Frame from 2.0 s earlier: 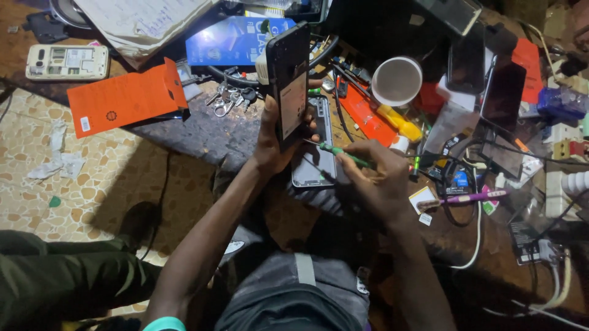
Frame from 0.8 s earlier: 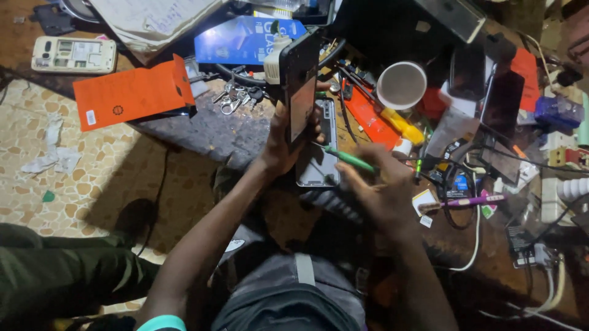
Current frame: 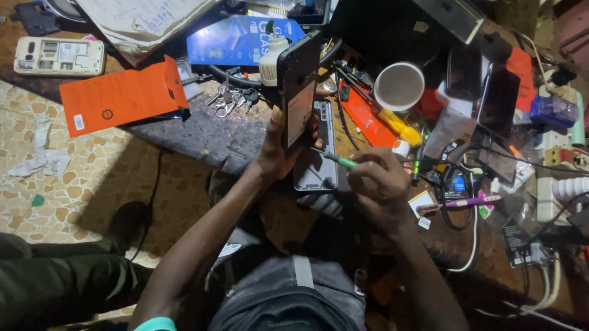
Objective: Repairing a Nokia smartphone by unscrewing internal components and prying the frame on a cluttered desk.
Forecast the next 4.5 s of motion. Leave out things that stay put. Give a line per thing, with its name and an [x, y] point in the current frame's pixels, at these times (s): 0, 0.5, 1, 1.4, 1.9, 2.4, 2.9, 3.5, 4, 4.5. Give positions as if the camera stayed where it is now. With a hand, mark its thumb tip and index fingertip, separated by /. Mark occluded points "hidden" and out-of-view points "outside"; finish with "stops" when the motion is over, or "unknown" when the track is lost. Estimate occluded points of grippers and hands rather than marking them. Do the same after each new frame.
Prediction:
black Nokia smartphone with exposed battery: [298, 92] [302, 92] [300, 96] [300, 95] [306, 94] [305, 92] [304, 94] [273, 133] [247, 149] [283, 190]
small green screwdriver: [341, 161] [345, 160] [344, 161] [348, 160] [350, 159] [350, 159] [353, 162] [365, 159] [349, 158] [355, 155]
grey phone back cover: [317, 149] [317, 149] [317, 149] [317, 149] [317, 149] [317, 149] [317, 149] [322, 159] [318, 163] [333, 162]
left hand: [271, 102]/[322, 109] [275, 105]/[322, 112] [273, 104]/[321, 110] [281, 108]/[325, 88] [284, 119]/[317, 85] [284, 117]/[322, 84] [283, 116]/[321, 86] [245, 141]/[310, 130] [224, 162]/[282, 141] [263, 215]/[311, 182]
right hand: [343, 169]/[348, 171] [353, 171]/[356, 166] [356, 170]/[358, 163] [361, 166]/[358, 158] [349, 170]/[358, 145] [358, 164]/[355, 153] [359, 169]/[359, 155] [373, 166]/[375, 152] [361, 175]/[355, 165] [356, 178]/[361, 164]

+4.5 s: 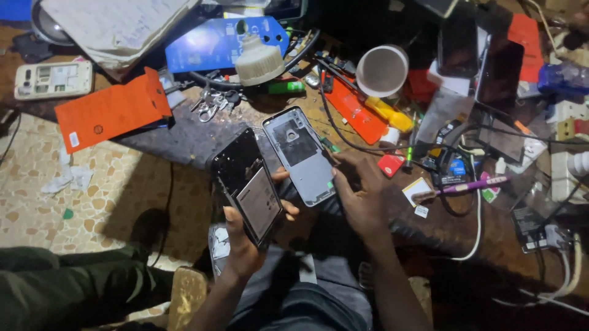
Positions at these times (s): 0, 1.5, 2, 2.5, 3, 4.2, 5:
black Nokia smartphone with exposed battery: [248, 188] [274, 150] [276, 147] [271, 149] [288, 54] [286, 55] [289, 62]
small green screwdriver: [330, 146] [349, 166] [352, 167] [368, 167] [333, 146] [329, 139] [327, 140]
left hand: [225, 214]/[282, 178] [240, 145]/[308, 142] [244, 140]/[305, 139] [240, 143]/[305, 142] [256, 53]/[329, 47] [258, 63]/[322, 53] [262, 62]/[322, 60]
right hand: [334, 170]/[337, 155] [363, 175]/[357, 168] [365, 169]/[359, 162] [384, 166]/[381, 163] [341, 152]/[349, 145] [335, 139]/[339, 142] [327, 140]/[336, 145]

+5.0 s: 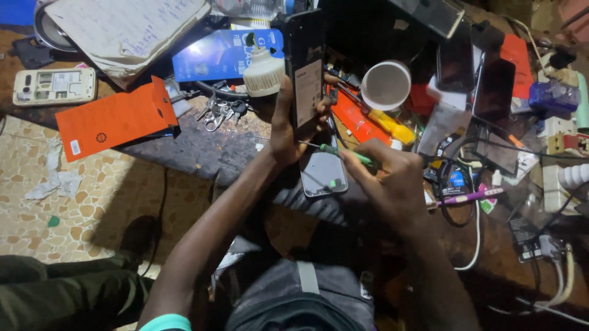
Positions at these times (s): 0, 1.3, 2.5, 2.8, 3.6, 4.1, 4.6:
black Nokia smartphone with exposed battery: [305, 75] [313, 79] [318, 82] [315, 78] [308, 78] stops
small green screwdriver: [341, 153] [345, 158] [352, 161] [351, 148] [350, 152] [350, 156] [360, 160]
left hand: [280, 76]/[336, 75] [288, 82]/[339, 80] [298, 85]/[340, 84] [294, 84]/[337, 81] [286, 87]/[328, 76] [294, 93]/[329, 77] [287, 89]/[330, 77]
right hand: [341, 153]/[349, 158] [355, 158]/[354, 167] [344, 167]/[357, 157] [352, 156]/[361, 141] [352, 160]/[360, 137] [359, 161]/[357, 147] [364, 166]/[369, 151]

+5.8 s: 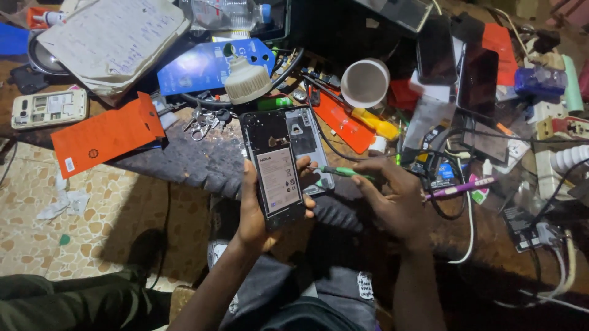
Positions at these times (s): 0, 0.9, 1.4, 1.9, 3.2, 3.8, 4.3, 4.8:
black Nokia smartphone with exposed battery: [273, 169] [260, 163] [298, 79] [290, 82] [286, 81] [285, 80] [282, 82] [290, 85]
small green screwdriver: [343, 171] [369, 161] [346, 151] [334, 152] [327, 145] [332, 142] [333, 146] [333, 148]
left hand: [242, 163]/[306, 159] [230, 158]/[295, 148] [269, 79]/[324, 67] [262, 86]/[316, 66] [261, 91]/[305, 62] [261, 88]/[307, 62] [258, 91]/[301, 62] [266, 93]/[304, 65]
right hand: [352, 176]/[351, 165] [389, 162]/[388, 159] [346, 156]/[359, 144] [338, 155]/[351, 144] [325, 150]/[335, 143] [329, 153]/[340, 136] [346, 138]/[351, 167] [339, 157]/[338, 150]

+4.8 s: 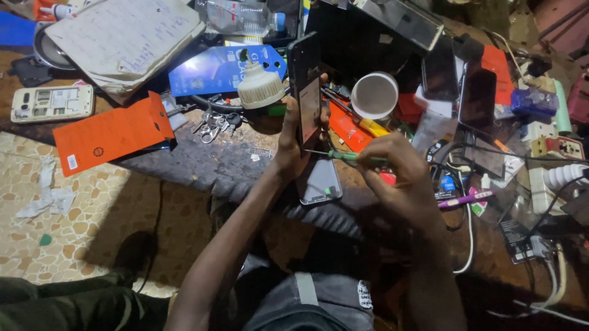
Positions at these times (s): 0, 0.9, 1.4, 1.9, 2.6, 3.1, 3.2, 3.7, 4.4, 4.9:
small green screwdriver: [349, 157] [349, 154] [351, 150] [351, 154] [343, 156] [319, 142] [314, 146] [314, 144] [311, 146] [318, 148]
left hand: [285, 100]/[320, 74] [290, 102]/[318, 73] [287, 100]/[312, 73] [288, 100]/[311, 74] [292, 100]/[314, 71] [297, 103]/[312, 84] [303, 101]/[314, 75] [300, 91]/[326, 84] [295, 95]/[330, 95] [290, 88]/[328, 93]
right hand: [354, 165]/[354, 159] [352, 163]/[358, 137] [353, 158]/[360, 138] [361, 155]/[357, 146] [357, 170]/[342, 149] [305, 148]/[307, 148] [310, 154]/[309, 151] [313, 161]/[310, 142] [308, 159]/[305, 149] [310, 162]/[310, 156]

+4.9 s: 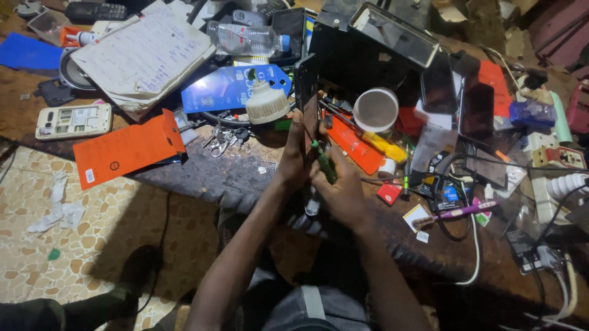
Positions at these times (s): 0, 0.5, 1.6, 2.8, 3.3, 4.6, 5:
black Nokia smartphone with exposed battery: [307, 105] [297, 107] [289, 110] [303, 117] [313, 117] [308, 116] [296, 112]
small green screwdriver: [323, 161] [323, 187] [362, 143] hidden hidden hidden [343, 143]
left hand: [296, 104]/[331, 109] [285, 109]/[312, 89] [269, 106]/[309, 92] [277, 107]/[324, 101] [289, 106]/[331, 104] [281, 109]/[337, 101] [267, 114]/[328, 96]
right hand: [315, 174]/[315, 168] [313, 197]/[321, 188] [355, 150]/[358, 135] [307, 165]/[312, 151] [312, 170]/[317, 158] [328, 180]/[323, 167] [341, 177]/[354, 157]

